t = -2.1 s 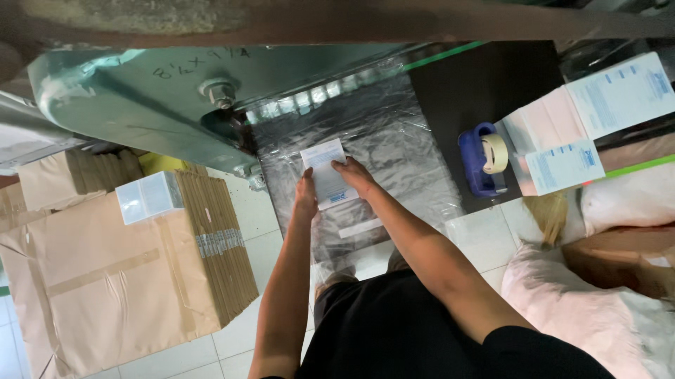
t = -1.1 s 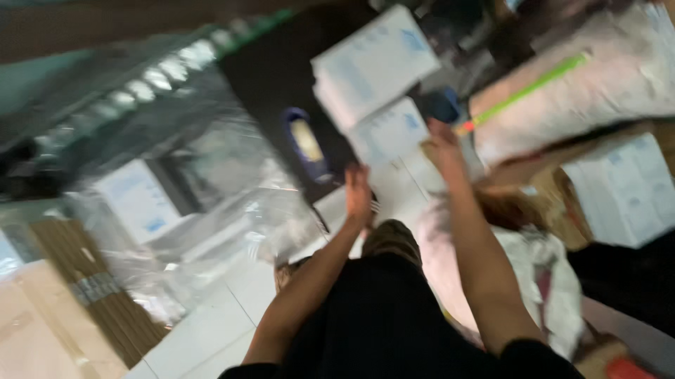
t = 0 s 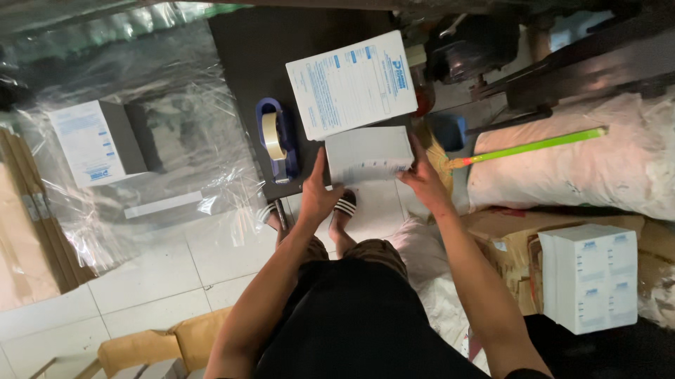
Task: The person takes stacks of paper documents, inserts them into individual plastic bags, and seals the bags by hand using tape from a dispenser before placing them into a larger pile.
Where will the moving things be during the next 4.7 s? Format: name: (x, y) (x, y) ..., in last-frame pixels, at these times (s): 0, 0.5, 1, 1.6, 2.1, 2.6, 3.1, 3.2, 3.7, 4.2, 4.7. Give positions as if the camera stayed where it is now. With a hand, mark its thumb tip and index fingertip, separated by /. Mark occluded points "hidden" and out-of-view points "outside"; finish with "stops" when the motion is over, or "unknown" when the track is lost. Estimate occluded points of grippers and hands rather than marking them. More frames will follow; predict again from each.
stack of white forms with blue print: (90, 144) (90, 144) (90, 144) (90, 144) (90, 144) (90, 144) (90, 144) (90, 144) (90, 144) (74, 142) (93, 140)
stack of white forms with blue print: (368, 155) (363, 157) (358, 158) (353, 160) (366, 193) (370, 165) (366, 170) (365, 195) (224, 220) (146, 124) (125, 127)
left hand: (344, 189)/(323, 152) (343, 183)/(318, 145) (338, 187)/(320, 149) (339, 184)/(322, 148) (358, 214)/(319, 169) (356, 196)/(346, 159) (348, 198)/(339, 166) (345, 218)/(335, 188) (197, 225)/(201, 213) (41, 144)/(39, 137) (87, 158)/(74, 132)
right hand: (388, 169)/(403, 135) (383, 172)/(391, 142) (394, 168)/(391, 127) (362, 182)/(351, 136) (376, 208)/(387, 170) (376, 189)/(388, 154) (377, 197)/(389, 158) (379, 219)/(391, 176) (249, 214)/(252, 191) (152, 122)/(169, 110) (128, 122)/(150, 113)

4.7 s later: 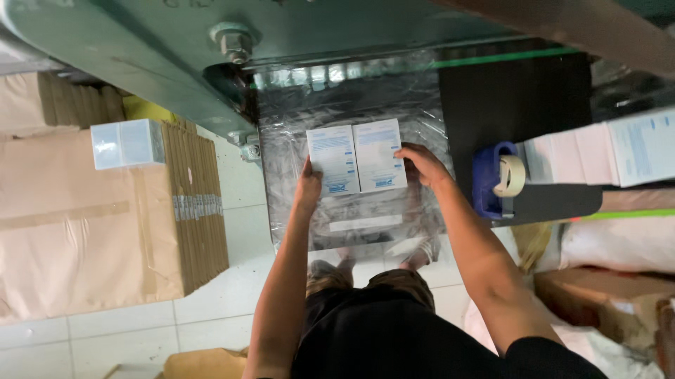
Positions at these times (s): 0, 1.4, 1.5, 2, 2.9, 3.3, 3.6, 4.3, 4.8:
stack of white forms with blue print: (333, 161) (336, 163) (336, 163) (336, 163) (336, 163) (336, 163) (336, 163) (344, 166) (345, 170)
stack of white forms with blue print: (380, 155) (381, 158) (381, 158) (381, 158) (381, 158) (381, 158) (381, 158) (391, 161) (389, 165)
clear plastic wrapping sheet: (353, 168) (353, 168) (353, 168) (358, 182) (357, 178) (356, 172) (357, 169) (363, 165) (363, 167)
left hand: (324, 176)/(313, 153) (303, 182)/(301, 175) (303, 208)/(290, 199) (304, 268)/(306, 260) (288, 232)/(286, 232) (271, 204)/(271, 205) (272, 180)/(273, 178) (363, 162)/(352, 136) (364, 161)/(352, 138)
right hand: (390, 151)/(391, 145) (415, 158)/(419, 157) (424, 187)/(432, 179) (425, 253)/(421, 245) (383, 236)/(381, 215) (425, 187)/(426, 181) (400, 171)/(399, 164) (399, 150)/(390, 152) (388, 152)/(384, 149)

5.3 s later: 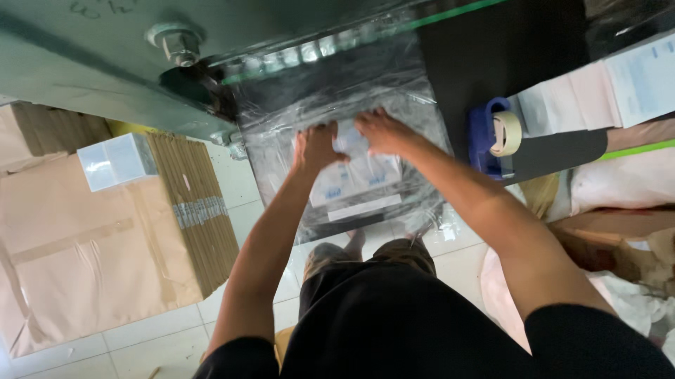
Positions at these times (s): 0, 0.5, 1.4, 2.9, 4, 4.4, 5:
stack of white forms with blue print: (330, 168) (319, 180) (320, 176) (322, 178) (322, 172) (317, 169) (318, 168)
stack of white forms with blue print: (376, 158) (370, 174) (365, 164) (364, 166) (372, 165) stops
clear plastic wrapping sheet: (351, 158) (342, 162) (339, 150) (342, 166) (347, 165) stops
left hand: (346, 160)/(331, 138) (363, 188)/(364, 173) (380, 206)/(363, 168) (380, 206)/(363, 168) (355, 183)/(358, 183) (358, 186)/(358, 182) (357, 193)/(359, 183)
right hand: (370, 154)/(364, 135) (367, 167)/(361, 148) (355, 82)/(348, 75) (385, 172)/(387, 169) (423, 174)/(450, 145) (445, 140)/(455, 134) (491, 177)/(501, 164)

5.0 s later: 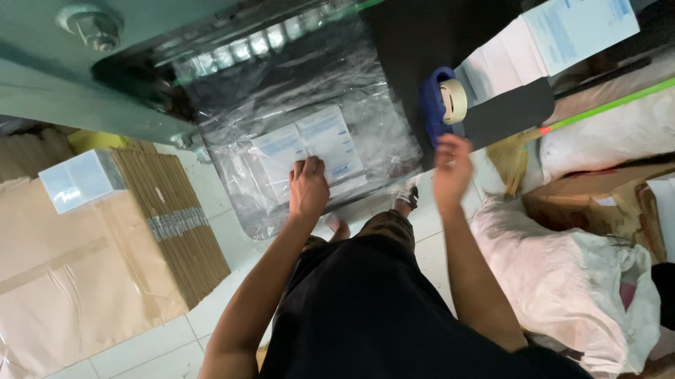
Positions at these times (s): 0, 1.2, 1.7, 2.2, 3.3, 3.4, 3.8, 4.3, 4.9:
stack of white forms with blue print: (281, 157) (282, 159) (281, 155) (281, 160) (283, 164) (280, 163) (279, 168) (292, 164) (293, 185)
clear plastic wrapping sheet: (306, 147) (307, 149) (304, 146) (305, 151) (306, 154) (303, 154) (302, 156) (311, 154) (306, 162)
left hand: (321, 176)/(322, 167) (316, 185)/(323, 169) (320, 184)/(326, 164) (305, 186)/(305, 169) (292, 187)/(294, 184) (290, 186)/(292, 183) (284, 192)/(287, 182) (293, 138)/(291, 122) (295, 145)/(284, 139)
right hand: (447, 145)/(454, 131) (397, 180)/(398, 167) (341, 161)/(357, 124) (459, 126)/(471, 120) (364, 189)/(359, 176) (324, 186)/(319, 158) (299, 180)/(305, 144) (314, 204)/(318, 195) (311, 174)/(319, 174)

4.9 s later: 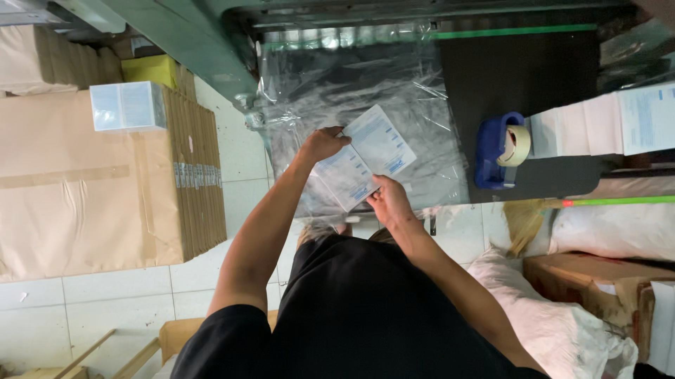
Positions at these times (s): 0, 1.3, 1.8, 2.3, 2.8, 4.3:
stack of white forms with blue print: (341, 175) (372, 181) (371, 181) (365, 186) (372, 189) (376, 189)
stack of white forms with blue print: (380, 142) (340, 147) (338, 146) (341, 157) stops
clear plastic wrapping sheet: (361, 158) (355, 166) (354, 165) (351, 171) (354, 172) (358, 172)
left hand: (353, 139)/(342, 130) (335, 187)/(329, 187) (330, 185)/(316, 183) (307, 144)/(284, 136) (292, 130)/(296, 143) (313, 119)/(312, 123)
right hand: (369, 170)/(374, 173) (376, 161)/(374, 149) (367, 148)/(361, 126) (331, 157)/(316, 136) (311, 167)/(313, 150) (324, 140)/(328, 137)

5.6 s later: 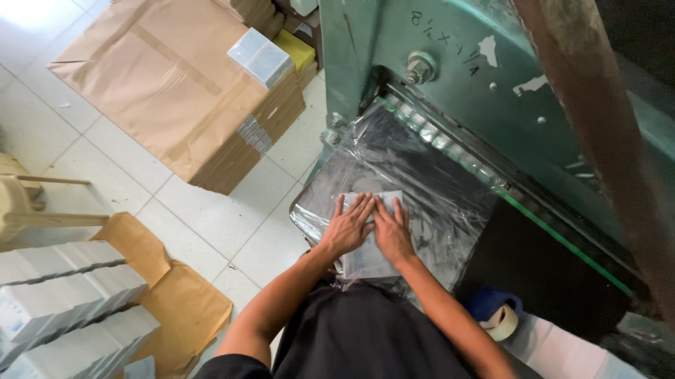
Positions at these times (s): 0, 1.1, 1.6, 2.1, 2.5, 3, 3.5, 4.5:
stack of white forms with blue print: (369, 258) (387, 258) (384, 257) (382, 258) (373, 258) (374, 262) (375, 259) (409, 260)
stack of white forms with blue print: (371, 214) (387, 212) (380, 212) (378, 212) (370, 216) (368, 217) (372, 217) (370, 231)
clear plastic wrapping sheet: (370, 236) (386, 234) (382, 234) (380, 235) (372, 238) (371, 239) (373, 238) (390, 246)
left hand: (373, 224)/(375, 201) (384, 228)/(381, 206) (383, 230)/(379, 207) (382, 233)/(377, 207) (373, 238)/(375, 212) (375, 235)/(372, 210) (361, 226)/(344, 223) (362, 251)/(357, 254)
right hand: (377, 224)/(372, 207) (491, 345)/(485, 341) (467, 352)/(476, 352) (408, 311)/(405, 306) (380, 210)/(398, 192) (376, 209)/(402, 188) (392, 234)/(406, 228) (418, 229)/(422, 213)

